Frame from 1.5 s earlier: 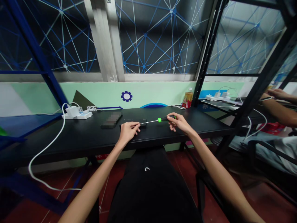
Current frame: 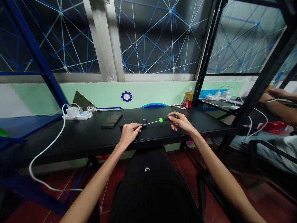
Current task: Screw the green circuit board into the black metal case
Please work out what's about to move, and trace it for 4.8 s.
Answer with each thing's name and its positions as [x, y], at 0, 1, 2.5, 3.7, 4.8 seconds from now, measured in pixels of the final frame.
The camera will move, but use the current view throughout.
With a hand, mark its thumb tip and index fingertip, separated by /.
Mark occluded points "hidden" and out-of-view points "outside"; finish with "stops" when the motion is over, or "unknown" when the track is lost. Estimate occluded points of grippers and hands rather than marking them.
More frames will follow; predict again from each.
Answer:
green and black screwdriver: [161, 120] [161, 120] [164, 120] [163, 120] [165, 116]

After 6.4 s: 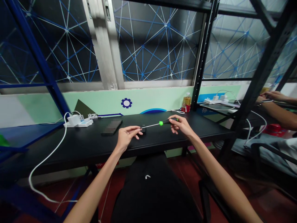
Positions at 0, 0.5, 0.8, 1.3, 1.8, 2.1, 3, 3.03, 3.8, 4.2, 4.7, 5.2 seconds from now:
left hand: [141, 130]/[141, 129] [141, 130]/[141, 129] [142, 130]/[141, 127] [141, 131]/[140, 123] [135, 131]/[133, 128] [135, 131]/[132, 128] [136, 132]/[133, 128] [136, 132]/[133, 128] [136, 132]/[132, 128] stops
right hand: [169, 120]/[169, 120] [170, 120]/[169, 120] [170, 120]/[169, 120] [171, 119]/[171, 119] [169, 121]/[170, 123] [168, 122]/[170, 124] [167, 124]/[170, 122] [167, 124]/[170, 123] [168, 122]/[171, 125] [169, 127]/[171, 123] [169, 122]/[171, 128] [169, 123]/[169, 122]

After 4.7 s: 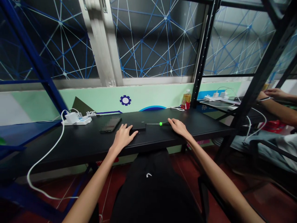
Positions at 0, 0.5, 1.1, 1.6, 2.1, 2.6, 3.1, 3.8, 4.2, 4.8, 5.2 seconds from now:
right hand: [168, 119]/[170, 126] [169, 121]/[168, 119] [167, 123]/[170, 122] [168, 120]/[171, 125] [170, 119]/[171, 124] [169, 119]/[172, 125] [169, 119]/[171, 125] [168, 122]/[170, 120] stops

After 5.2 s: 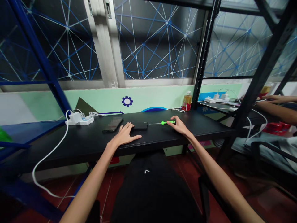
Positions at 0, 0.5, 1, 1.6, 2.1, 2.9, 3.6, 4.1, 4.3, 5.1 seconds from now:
right hand: [168, 122]/[171, 121] [168, 122]/[171, 121] [167, 123]/[171, 122] [168, 122]/[171, 122] [168, 120]/[171, 122] [168, 121]/[171, 123] [169, 119]/[171, 124] [167, 122]/[170, 123] [167, 123]/[171, 123] [166, 122]/[172, 128]

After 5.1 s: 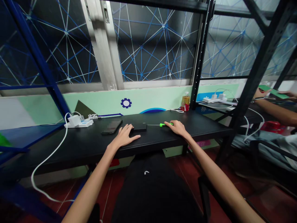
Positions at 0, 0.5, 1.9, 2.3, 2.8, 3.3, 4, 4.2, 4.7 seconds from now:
left hand: [139, 136]/[135, 128] [136, 129]/[136, 130] [138, 135]/[140, 134] [140, 134]/[139, 134] [139, 134]/[140, 135] [139, 134]/[140, 134] [139, 134]/[140, 134] [140, 135]/[141, 130] [141, 134]/[140, 128]
right hand: [165, 122]/[170, 128] [171, 119]/[175, 125] [163, 125]/[166, 129] [163, 124]/[166, 129] [163, 125]/[166, 130] [163, 125]/[167, 130] [162, 125]/[167, 130] [164, 122]/[169, 127] [169, 117]/[174, 126]

